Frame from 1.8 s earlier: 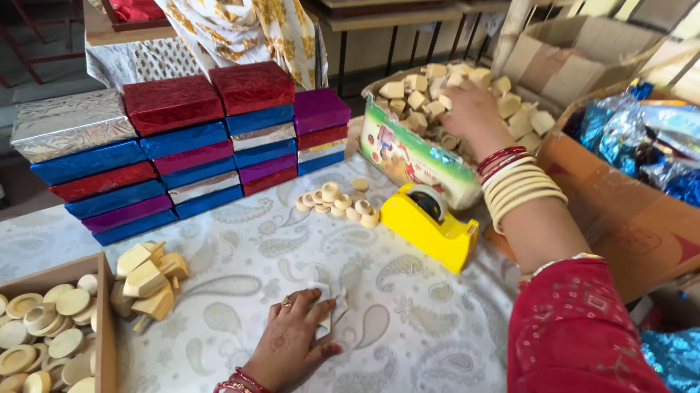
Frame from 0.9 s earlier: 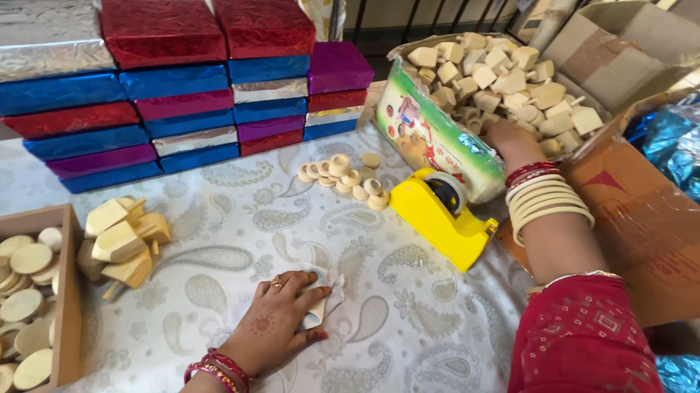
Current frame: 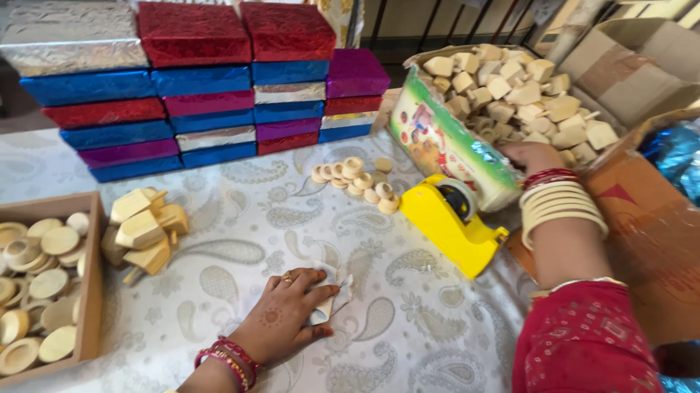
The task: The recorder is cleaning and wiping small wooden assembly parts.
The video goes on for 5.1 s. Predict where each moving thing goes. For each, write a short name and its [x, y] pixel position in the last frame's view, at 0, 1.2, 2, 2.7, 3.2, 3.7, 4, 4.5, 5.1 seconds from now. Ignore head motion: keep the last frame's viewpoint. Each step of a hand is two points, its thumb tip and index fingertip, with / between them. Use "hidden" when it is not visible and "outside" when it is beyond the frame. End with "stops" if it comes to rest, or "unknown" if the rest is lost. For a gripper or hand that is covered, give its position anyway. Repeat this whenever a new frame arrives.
white wiping cloth: [332, 293] [332, 293] [330, 346] [294, 279] [354, 241] [356, 249] [336, 276] [304, 273] [315, 278]
small round wooden piece: hidden hidden hidden hidden [344, 261] [331, 269] [323, 274] [299, 261] [305, 279]
handful of wooden pieces: hidden hidden [310, 228] [298, 249] stops
left hand: [333, 333]/[339, 286] [331, 328]/[342, 288] [324, 349]/[324, 334] [293, 284]/[283, 262] [274, 270]/[274, 260] [289, 283]/[290, 262] [305, 278]/[304, 263] [294, 274]/[293, 269] [308, 297]/[302, 259]
right hand: [497, 154]/[498, 159] [513, 157]/[508, 140] [317, 247]/[288, 217] [314, 295]/[295, 261] [370, 222]/[358, 216] [353, 256]/[341, 241] [330, 276]/[325, 261] [302, 286]/[305, 267] [313, 283]/[312, 273]

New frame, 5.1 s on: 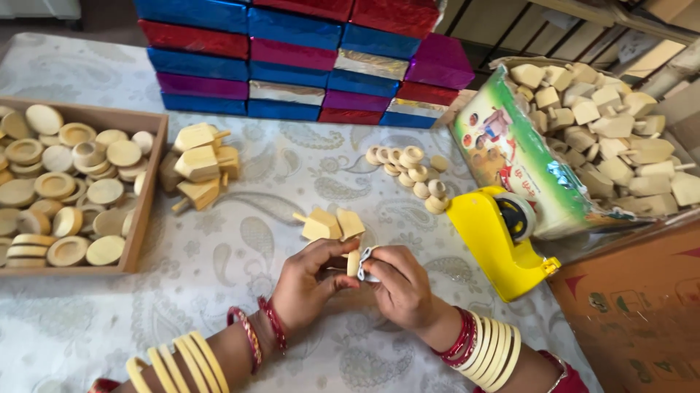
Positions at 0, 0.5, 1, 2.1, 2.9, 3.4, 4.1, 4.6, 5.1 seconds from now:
white wiping cloth: [367, 266] [374, 311] [354, 255] [343, 260] [359, 271] [348, 270] [389, 286] [426, 226] [451, 186]
small round wooden piece: [353, 263] [333, 242] [340, 272] [358, 278] hidden hidden [354, 262] [450, 180] [440, 174]
left hand: [354, 282]/[358, 243] [337, 265]/[343, 244] [333, 284]/[341, 262] [357, 300]/[349, 297] [349, 297]/[338, 282] [349, 294]/[341, 275] [348, 272]/[339, 269] [349, 276]/[352, 258] [349, 282]/[353, 243]
right hand: [363, 270]/[367, 260] [381, 305]/[372, 288] [364, 273]/[358, 244] [361, 286]/[346, 259] [367, 284]/[358, 263] [363, 283]/[356, 257] [361, 288]/[368, 243] [445, 192]/[459, 169] [437, 184]/[451, 169]

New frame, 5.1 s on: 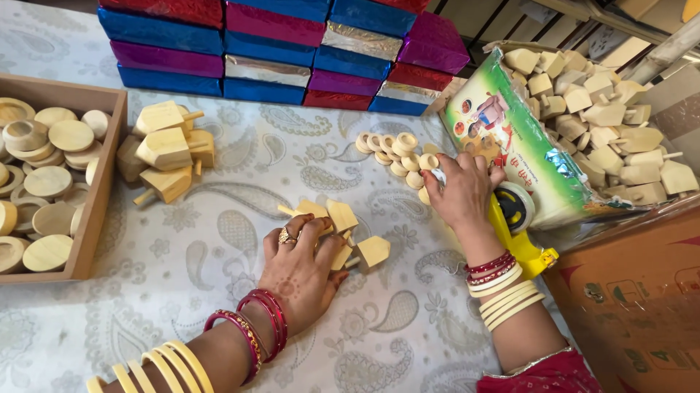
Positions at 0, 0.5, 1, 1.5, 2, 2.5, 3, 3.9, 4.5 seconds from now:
white wiping cloth: [439, 176] [493, 157] [371, 242] [350, 258] [375, 304] [364, 261] [373, 277] [362, 307] [340, 300]
small round wooden piece: [429, 163] [432, 184] stops
wooden spinning top: [340, 255] [340, 255] [336, 246] [337, 277] [367, 282] [353, 285] [351, 278] [314, 252] [321, 265]
left hand: [340, 277]/[343, 236] [338, 283]/[342, 236] [344, 267]/[332, 222] [334, 268]/[347, 255] [363, 310]/[376, 264] [352, 310]/[352, 258] [337, 317]/[355, 264] [299, 248]/[319, 236] [302, 255]/[333, 260]
right hand: [425, 174]/[438, 158] [476, 153]/[487, 137] [382, 248]/[381, 235] [366, 261]/[357, 243] [377, 274]/[367, 262] [367, 269]/[358, 257] [372, 274]/[377, 260] [366, 294]/[358, 292] [355, 308]/[338, 290]

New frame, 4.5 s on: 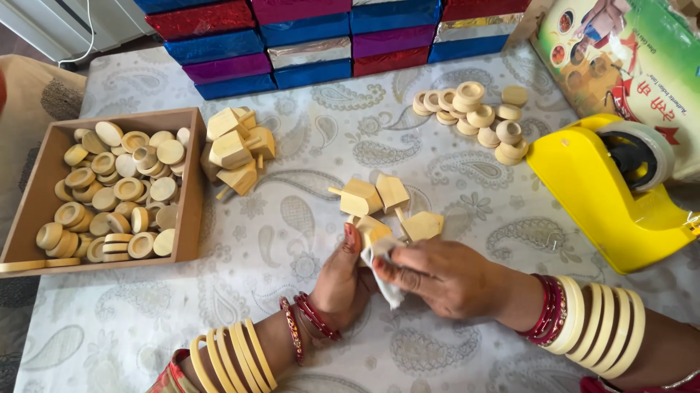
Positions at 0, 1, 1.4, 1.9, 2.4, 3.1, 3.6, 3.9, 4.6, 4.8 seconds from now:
white wiping cloth: [387, 273] [409, 236] [395, 241] [402, 232] [420, 250] [410, 256] [403, 228] [409, 265] [425, 242] [391, 233]
wooden spinning top: [374, 236] [387, 255] [377, 255] [383, 237] [388, 245] [386, 229] [386, 240] [384, 233] [384, 238] [374, 244]
left hand: [352, 228]/[388, 229] [398, 271]/[398, 221] [398, 282]/[388, 228] [383, 249]/[391, 207] [378, 246]/[399, 221] [380, 243]/[392, 212] [384, 247]/[397, 213] [379, 245]/[393, 211] [390, 262]/[389, 198] [389, 261]/[391, 209]
right hand: [409, 280]/[379, 264] [411, 278]/[402, 243] [413, 264]/[397, 258] [405, 270]/[399, 230] [418, 283]/[411, 267] [416, 278]/[416, 267] [409, 272]/[399, 243] [424, 282]/[412, 273] [418, 262]/[418, 254] [412, 267]/[391, 245]

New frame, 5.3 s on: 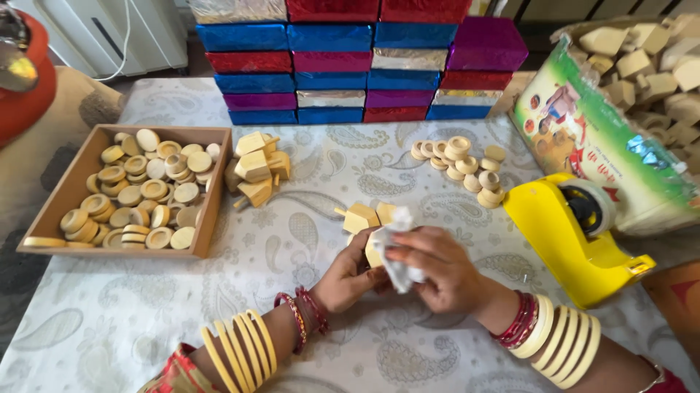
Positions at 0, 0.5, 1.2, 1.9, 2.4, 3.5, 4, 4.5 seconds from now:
white wiping cloth: [396, 249] [415, 159] [417, 159] [352, 121] [380, 125] [422, 163] [395, 149] [364, 154]
wooden spinning top: [375, 251] [346, 134] [375, 163] [365, 149] [358, 139] [372, 149] [367, 155] [346, 167]
left hand: [383, 269]/[384, 231] [353, 156]/[356, 84] [360, 128]/[383, 125] [336, 143]/[368, 128] [375, 168]/[356, 97] [373, 168]/[361, 135] [387, 179]/[386, 141] [367, 185]/[371, 137]
right hand: [405, 276]/[396, 255] [403, 159]/[401, 141] [411, 198]/[410, 166] [362, 192]/[338, 157] [396, 166]/[369, 135] [403, 174]/[404, 158] [381, 204]/[380, 165] [380, 201]/[362, 178]

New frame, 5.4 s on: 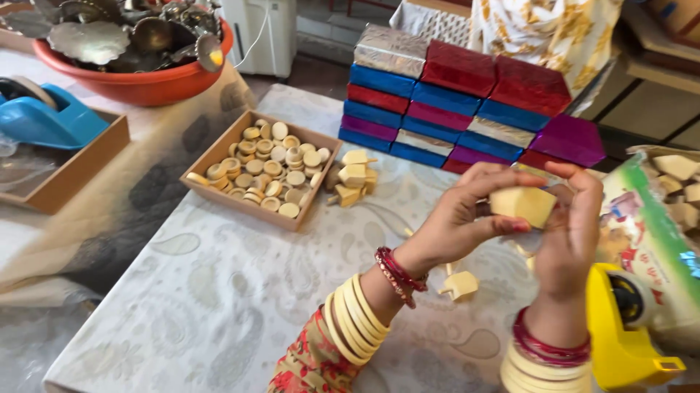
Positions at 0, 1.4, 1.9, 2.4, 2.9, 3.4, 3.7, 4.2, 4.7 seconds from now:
white wiping cloth: hidden [620, 210] [613, 224] [591, 220] [502, 148] [543, 179] [534, 173] [540, 175] [479, 177]
wooden spinning top: [522, 205] [346, 149] stops
wooden spinning top: [430, 243] [430, 243] [430, 243] [444, 223] [464, 139] [515, 187] [496, 180] [510, 182] [469, 157]
left hand: [523, 230]/[531, 186] [363, 158]/[349, 151] [434, 145]/[426, 124] [441, 237]/[439, 208] [436, 142]/[455, 145] [519, 209]/[504, 155] [499, 197]/[487, 160] [516, 204]/[499, 160] [460, 177]/[460, 143]
right hand: [562, 201]/[567, 172] [621, 201]/[620, 186] [603, 209]/[606, 192] [578, 216]/[584, 193] [476, 192]/[468, 155] [534, 186]/[537, 151] [547, 180]/[542, 155] [545, 181]/[536, 154] [489, 188]/[496, 144]

